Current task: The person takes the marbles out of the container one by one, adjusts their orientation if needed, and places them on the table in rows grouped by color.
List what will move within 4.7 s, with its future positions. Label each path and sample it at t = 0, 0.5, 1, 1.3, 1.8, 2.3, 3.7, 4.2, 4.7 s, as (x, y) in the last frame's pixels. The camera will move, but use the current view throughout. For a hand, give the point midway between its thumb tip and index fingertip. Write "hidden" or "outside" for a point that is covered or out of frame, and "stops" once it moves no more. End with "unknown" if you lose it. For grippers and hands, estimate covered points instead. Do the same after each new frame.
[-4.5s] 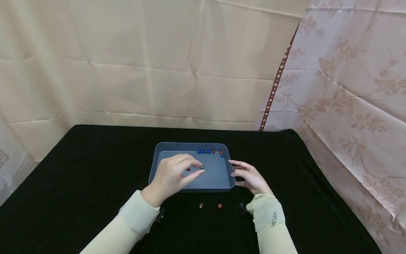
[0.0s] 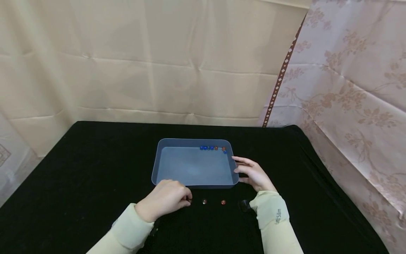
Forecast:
left hand: (191, 203) (191, 204) (191, 204) (192, 202) (193, 190) (189, 179) (201, 145) (204, 140) (204, 143)

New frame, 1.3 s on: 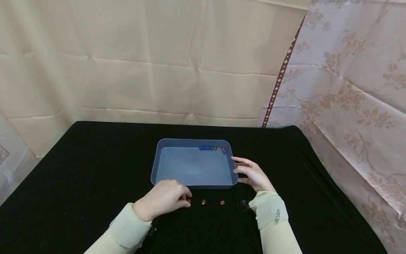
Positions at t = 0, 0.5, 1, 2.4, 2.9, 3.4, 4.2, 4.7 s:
left hand: (191, 202) (192, 190) (188, 179) (201, 146) (203, 140) (204, 143) (204, 148) (204, 151)

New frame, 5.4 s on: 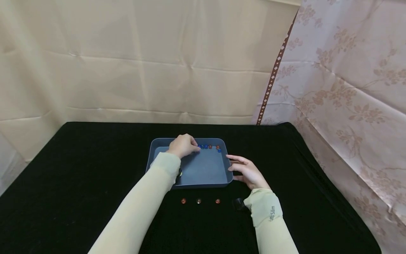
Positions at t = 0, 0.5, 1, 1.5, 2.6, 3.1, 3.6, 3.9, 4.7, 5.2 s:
blue glass marble: (199, 146) (203, 140) (207, 138) (212, 140) (214, 159) (216, 169) (214, 174) (216, 178) (222, 199) (221, 207)
left hand: (199, 149) (204, 142) (207, 140) (213, 142) (216, 161) (218, 170) (216, 176) (218, 180) (224, 201) (223, 210)

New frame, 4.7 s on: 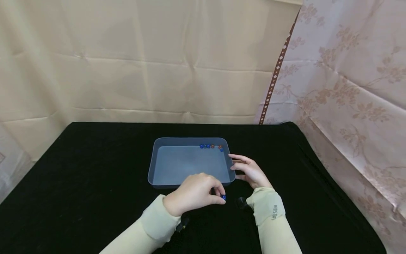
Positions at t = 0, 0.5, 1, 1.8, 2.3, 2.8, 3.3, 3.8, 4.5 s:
blue glass marble: (224, 198) (223, 205) (221, 208) (220, 211) stops
left hand: (226, 200) (224, 208) (223, 211) (221, 214) (221, 215) (221, 214) (222, 208) (222, 201) (219, 190)

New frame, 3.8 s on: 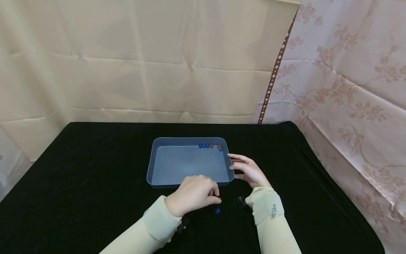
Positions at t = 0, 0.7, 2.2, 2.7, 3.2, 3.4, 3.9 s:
left hand: (221, 200) (218, 190) (202, 158) (209, 145) (207, 140) (205, 140) (200, 149)

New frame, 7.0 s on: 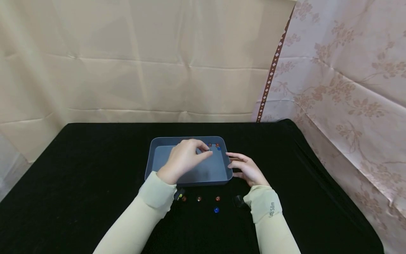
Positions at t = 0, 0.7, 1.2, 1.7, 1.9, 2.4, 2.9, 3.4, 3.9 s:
blue glass marble: (209, 150) (206, 165) (205, 174) (203, 186) (202, 191) (202, 200) (201, 205) stops
left hand: (212, 152) (208, 168) (207, 177) (205, 189) (204, 193) (203, 203) (202, 209) stops

